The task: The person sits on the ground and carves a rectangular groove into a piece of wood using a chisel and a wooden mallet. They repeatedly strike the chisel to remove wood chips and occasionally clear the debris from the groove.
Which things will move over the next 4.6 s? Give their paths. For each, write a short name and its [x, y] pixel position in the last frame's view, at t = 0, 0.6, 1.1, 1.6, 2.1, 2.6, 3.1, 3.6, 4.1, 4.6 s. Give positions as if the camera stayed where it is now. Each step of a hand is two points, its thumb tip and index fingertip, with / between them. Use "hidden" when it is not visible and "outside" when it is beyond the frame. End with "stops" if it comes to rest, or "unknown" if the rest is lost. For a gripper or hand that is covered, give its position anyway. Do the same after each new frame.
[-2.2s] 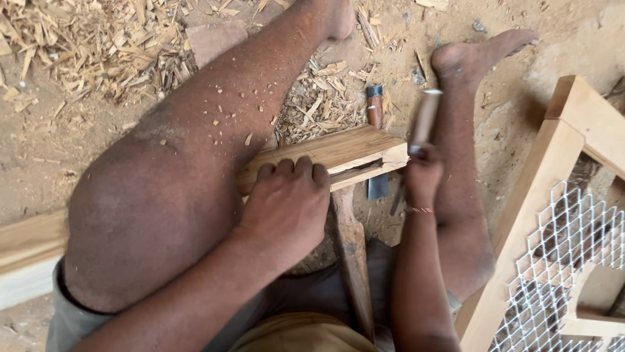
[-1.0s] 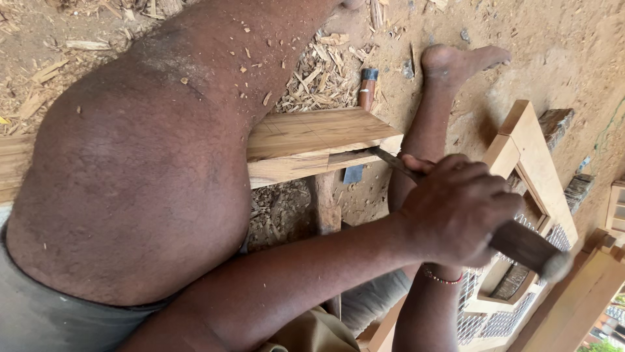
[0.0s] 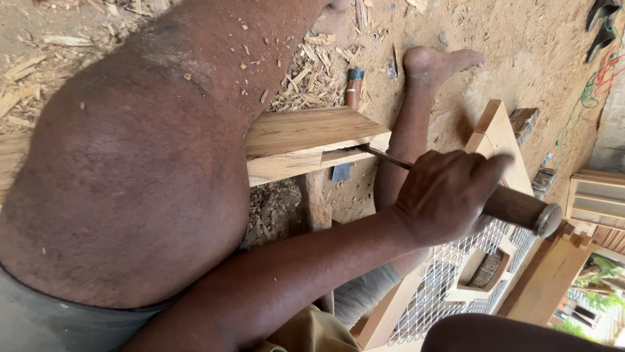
long wooden beam with a rectangular groove: [281, 146] [281, 146] [281, 146] [281, 146] [281, 146] [281, 146] [281, 146] [290, 124] [274, 117] [268, 119]
narrow chisel with a brown wooden handle: [461, 188] [450, 196] [413, 192] [452, 205] [414, 189] [445, 183] [439, 151] [380, 121] [370, 121] [370, 120]
left hand: [499, 200]/[500, 169] [477, 211]/[476, 196] [486, 219]/[488, 204] [481, 224]/[481, 208] [465, 214]/[457, 199] [469, 192]/[472, 170] [448, 197]/[497, 130] [372, 136]/[419, 102] [353, 133]/[415, 104] [351, 132]/[411, 104]
right hand: [605, 233]/[599, 205] [524, 194]/[508, 173] [469, 191]/[454, 171] [499, 192]/[482, 173] [457, 182]/[448, 161] [491, 179]/[488, 165] [437, 164]/[439, 157] [376, 144]/[385, 132] [363, 141]/[366, 133] [359, 140]/[363, 138]

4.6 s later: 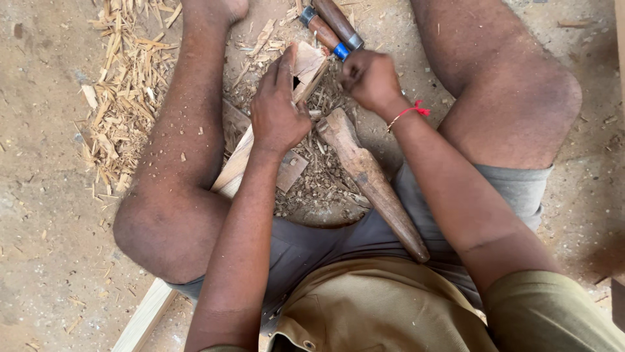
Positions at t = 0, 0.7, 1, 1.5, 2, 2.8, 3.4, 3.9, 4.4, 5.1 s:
left hand: [299, 103]/[288, 44] [297, 102]/[287, 43] [299, 98]/[287, 47] [297, 104]/[289, 90] [303, 111]/[293, 88] [307, 110]/[291, 88] [305, 105]/[291, 87] [302, 105]/[292, 88] [302, 107]/[290, 86] [298, 105]/[285, 82]
right hand: [346, 77]/[343, 74] [333, 66]/[333, 59] [332, 64]/[330, 58] [324, 68]/[329, 65] [326, 70]/[332, 64] [321, 73]/[331, 68] [325, 76]/[326, 74] [324, 77]/[324, 70] [323, 80]/[321, 72] [327, 69]/[332, 69]

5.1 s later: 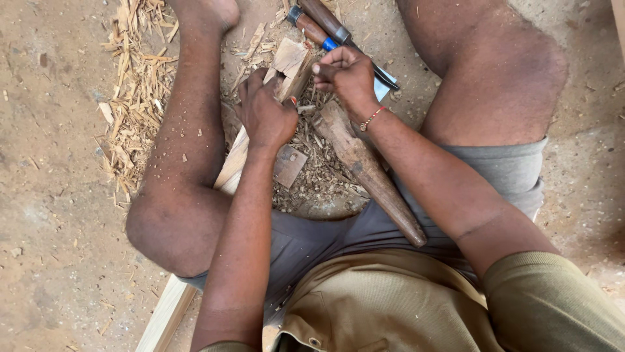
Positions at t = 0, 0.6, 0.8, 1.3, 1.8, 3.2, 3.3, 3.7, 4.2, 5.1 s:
long wooden beam with a rectangular groove: [237, 156] [219, 169] [212, 171] [205, 164] [200, 163] [211, 160] [211, 160] [213, 158] [220, 143] [224, 142]
thin wood splinter: hidden hidden hidden hidden [284, 80] [317, 26] [307, 32] [302, 33] [309, 34] [298, 45]
left hand: [290, 103]/[277, 82] [272, 128]/[245, 98] [250, 129]/[231, 106] [235, 121]/[223, 95] [239, 120]/[222, 94] [257, 118]/[234, 93] [257, 118]/[234, 92] [258, 116]/[234, 92] [285, 91]/[256, 65] [296, 76]/[274, 59]
right hand: [316, 64]/[321, 64] [331, 44]/[334, 41] [318, 55]/[317, 53] [296, 85]/[288, 79] [299, 90]/[291, 79] [321, 28]/[318, 16] [316, 28]/[310, 20] [310, 39]/[305, 27] [321, 35]/[314, 30] [305, 43]/[300, 45]

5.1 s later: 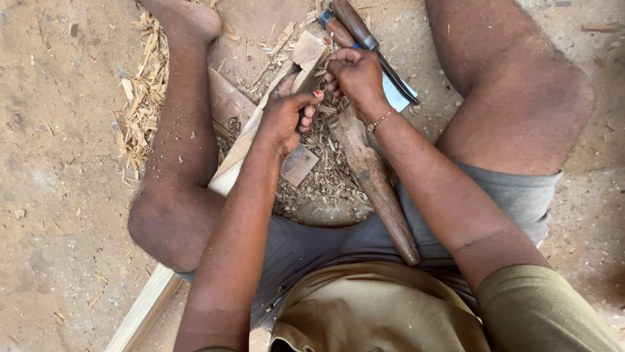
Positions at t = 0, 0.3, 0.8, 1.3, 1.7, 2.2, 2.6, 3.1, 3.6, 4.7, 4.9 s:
long wooden beam with a rectangular groove: [240, 152] [239, 152] [240, 151] [228, 160] stops
thin wood splinter: [323, 65] [320, 64] [325, 54] [349, 69] [332, 80] [328, 89] [333, 56] stops
flat pale wood chip: hidden hidden hidden hidden [319, 93] [300, 96] [278, 94] [284, 89] stops
left hand: [319, 97]/[297, 74] [319, 98]/[299, 74] [318, 97]/[299, 74] [310, 111]/[291, 76] [312, 105]/[311, 93] [293, 103]/[296, 98] [271, 102]/[269, 93] [278, 98]/[276, 87] stops
right hand: [330, 64]/[326, 65] [324, 62]/[325, 66] [325, 63]/[325, 65] [358, 56]/[356, 61] [341, 73]/[337, 76] [340, 73]/[336, 69] [347, 46]/[342, 41] [336, 48]/[336, 42] [333, 51]/[337, 45] [335, 51]/[337, 49] [336, 51]/[338, 50]

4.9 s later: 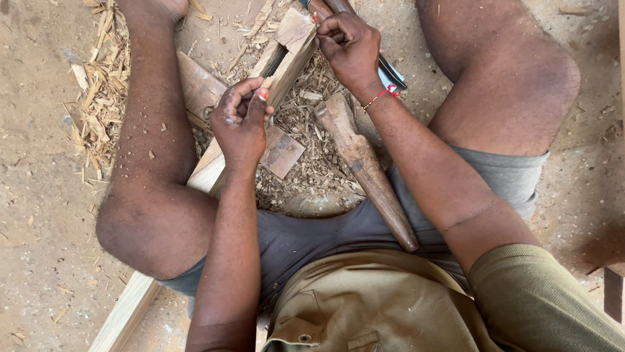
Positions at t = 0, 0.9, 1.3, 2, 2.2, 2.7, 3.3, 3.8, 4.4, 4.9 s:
long wooden beam with a rectangular groove: [212, 161] [212, 161] [212, 161] [249, 153] [251, 153] [254, 154] [249, 159] [293, 64] [291, 60] [220, 145]
flat pale wood chip: [268, 83] [269, 84] [278, 93] [299, 105] [299, 105] [303, 107] stops
left hand: [263, 90]/[261, 81] [265, 91]/[262, 82] [271, 98]/[268, 72] [297, 95]/[274, 63] [293, 96]/[273, 61] [297, 99]/[276, 63] [301, 95]/[275, 67] [302, 91]/[275, 67] [300, 93]/[277, 66] [302, 96]/[280, 66]
right hand: [319, 36]/[321, 35] [311, 42]/[321, 37] [312, 44]/[321, 39] [311, 46]/[320, 42] [314, 47]/[322, 42] [319, 45]/[327, 41] [324, 41]/[322, 37] [325, 42]/[322, 37] [329, 44]/[323, 37] [330, 44]/[322, 38]

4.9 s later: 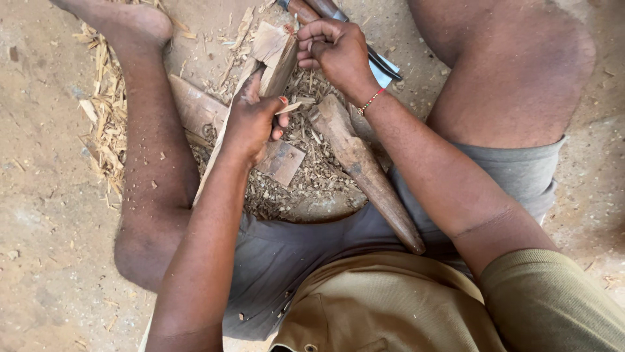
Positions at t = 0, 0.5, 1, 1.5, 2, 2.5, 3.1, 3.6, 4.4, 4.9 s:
long wooden beam with a rectangular groove: [215, 156] [273, 66] [277, 66] [226, 162] [240, 133] stops
thin wood splinter: hidden hidden hidden hidden hidden [332, 51] [337, 29] [321, 22] [302, 23] [300, 28]
flat pale wood chip: [288, 108] [288, 108] [287, 99] [302, 101] hidden hidden hidden hidden hidden hidden
left hand: [282, 101]/[262, 72] [279, 99]/[257, 76] [278, 93]/[275, 79] [289, 94]/[280, 76] [264, 103]/[260, 99] [327, 159]/[328, 155] [341, 179]/[340, 171] [322, 169]/[319, 159] [318, 165]/[327, 143] [326, 164]/[326, 142]
right hand: [309, 42]/[300, 37] [311, 42]/[302, 38] [309, 44]/[301, 39] [316, 48]/[309, 39] [309, 118]/[298, 103] [339, 47]/[331, 38] [343, 28]/[338, 19] [324, 24]/[322, 18] [304, 24]/[305, 7] [299, 30]/[306, 18]

